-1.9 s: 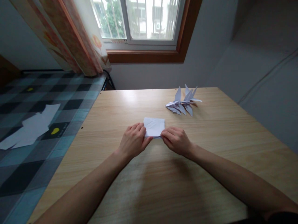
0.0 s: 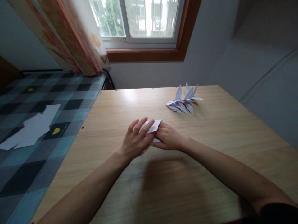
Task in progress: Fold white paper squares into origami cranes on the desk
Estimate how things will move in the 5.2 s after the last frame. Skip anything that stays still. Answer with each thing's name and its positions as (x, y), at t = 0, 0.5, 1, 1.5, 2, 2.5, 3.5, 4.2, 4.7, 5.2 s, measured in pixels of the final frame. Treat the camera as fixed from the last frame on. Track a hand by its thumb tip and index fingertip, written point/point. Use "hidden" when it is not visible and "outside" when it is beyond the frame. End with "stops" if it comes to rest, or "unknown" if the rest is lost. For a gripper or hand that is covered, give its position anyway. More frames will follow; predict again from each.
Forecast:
white origami paper square: (154, 128) (154, 128) (156, 130) (153, 128) (157, 126) (157, 126) (158, 130) (160, 129) (159, 126) (157, 131)
left hand: (151, 140)/(154, 136) (145, 137)/(148, 131) (151, 135)/(148, 136) (146, 128)/(144, 111) (158, 140)/(156, 137) (154, 138)/(155, 135) (153, 137)/(158, 135) (149, 139)/(157, 137) (158, 145)/(159, 137) (152, 135)/(150, 136)
right hand: (152, 145)/(153, 139) (163, 140)/(158, 138) (161, 136)/(162, 138) (162, 136)/(156, 136) (159, 138)/(155, 134) (162, 141)/(160, 141) (161, 127)/(157, 120) (168, 127)/(166, 114) (167, 123)/(168, 110) (167, 133)/(159, 131)

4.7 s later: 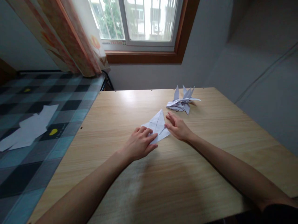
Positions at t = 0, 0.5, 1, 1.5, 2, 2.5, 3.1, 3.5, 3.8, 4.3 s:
white origami paper square: (157, 127) (155, 132) (154, 131) (157, 131) (154, 134) (152, 134) (148, 127) (156, 132) (152, 133) (157, 133)
left hand: (157, 145)/(157, 137) (150, 135)/(149, 137) (153, 138)/(155, 133) (153, 140)/(154, 134) (158, 149)/(154, 130) (158, 152)/(156, 130) (146, 129)/(146, 127) (143, 131)/(144, 117) (153, 140)/(153, 127) (155, 148)/(150, 126)
right hand: (166, 124)/(166, 111) (165, 133)/(157, 132) (153, 140)/(150, 125) (163, 128)/(162, 115) (161, 124)/(162, 116) (162, 123)/(163, 117) (154, 135)/(155, 128) (162, 128)/(159, 116) (155, 138)/(151, 125) (163, 146)/(160, 130)

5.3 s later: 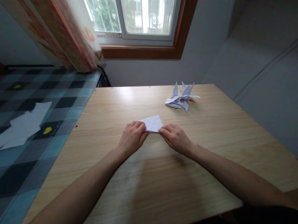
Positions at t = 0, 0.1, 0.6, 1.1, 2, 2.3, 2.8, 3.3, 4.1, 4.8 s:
white origami paper square: (152, 124) (152, 124) (152, 126) (155, 131) (155, 130) (155, 131) (154, 131) (154, 133) (156, 130) (156, 129)
left hand: (148, 132)/(146, 132) (148, 131)/(146, 132) (145, 131)/(147, 127) (150, 136)/(152, 131) (153, 142)/(155, 132) (154, 144)/(154, 132) (154, 145)/(155, 131) (144, 138)/(153, 125) (154, 141)/(152, 133) (149, 135)/(146, 139)
right hand: (162, 134)/(158, 134) (162, 134)/(157, 133) (160, 138)/(157, 136) (157, 154)/(151, 155) (161, 128)/(160, 127) (158, 145)/(155, 145) (163, 135)/(158, 126) (160, 146)/(163, 143) (165, 134)/(165, 136) (154, 144)/(153, 138)

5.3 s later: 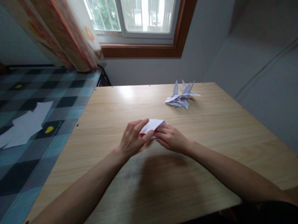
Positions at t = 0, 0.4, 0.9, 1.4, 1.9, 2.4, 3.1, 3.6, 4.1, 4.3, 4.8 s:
white origami paper square: (153, 127) (153, 125) (155, 123) (154, 123) (154, 124) (154, 124) (148, 127) (156, 122) (156, 125) (156, 126) (160, 123)
left hand: (148, 133)/(152, 133) (148, 134)/(155, 131) (147, 133)/(152, 129) (150, 132)/(147, 133) (151, 129)/(148, 127) (148, 126)/(143, 109) (141, 119)/(139, 124) (156, 137)/(154, 132) (152, 134)/(152, 134) (152, 135)/(152, 135) (153, 138)/(155, 137)
right hand: (156, 140)/(153, 138) (160, 133)/(157, 132) (160, 133)/(157, 133) (159, 135)/(159, 136) (161, 132)/(161, 132) (159, 134)/(154, 135) (156, 144)/(151, 142) (157, 139)/(153, 136) (158, 140)/(158, 140) (159, 138)/(160, 138) (159, 136)/(159, 139)

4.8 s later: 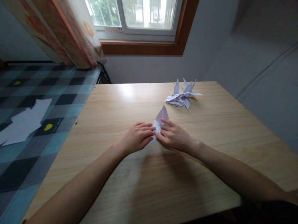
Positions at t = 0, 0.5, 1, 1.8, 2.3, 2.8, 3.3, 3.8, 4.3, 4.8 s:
white origami paper square: (160, 123) (161, 123) (159, 126) (160, 123) (160, 126) (159, 126) (155, 133) (157, 134) (155, 130) (156, 135)
left hand: (153, 138)/(155, 137) (154, 141)/(155, 136) (154, 141)/(153, 139) (154, 141)/(157, 132) (153, 140)/(159, 136) (154, 141)/(157, 136) (150, 135)/(154, 128) (151, 137)/(156, 128) (149, 134)/(153, 126) (146, 133)/(150, 134)
right hand: (159, 135)/(159, 138) (158, 133)/(157, 117) (162, 122)/(158, 131) (158, 113)/(156, 109) (167, 140)/(158, 117) (161, 126)/(159, 115) (159, 125)/(157, 127) (157, 121)/(157, 121) (157, 127)/(156, 117) (165, 128)/(160, 133)

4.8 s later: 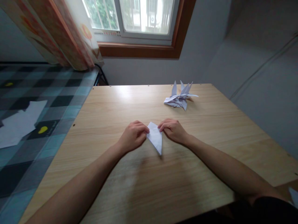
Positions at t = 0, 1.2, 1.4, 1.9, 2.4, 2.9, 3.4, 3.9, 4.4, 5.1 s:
white origami paper square: (155, 136) (155, 131) (151, 123) (151, 119) (149, 123) (145, 120) (145, 123) (146, 104) (149, 123) (147, 122)
left hand: (145, 134)/(149, 135) (149, 135)/(150, 132) (146, 132)/(145, 130) (146, 131)/(144, 128) (144, 129)/(142, 125) (138, 123)/(136, 127) (137, 123)/(135, 121) (136, 121)/(131, 114) (142, 127)/(145, 122) (143, 127)/(143, 124)
right hand: (163, 128)/(159, 134) (167, 166)/(161, 150) (169, 143)/(165, 132) (164, 125)/(161, 118) (162, 129)/(159, 130) (149, 117)/(148, 119) (147, 119)/(146, 116) (153, 105)/(154, 104) (158, 124)/(155, 126) (154, 121)/(151, 111)

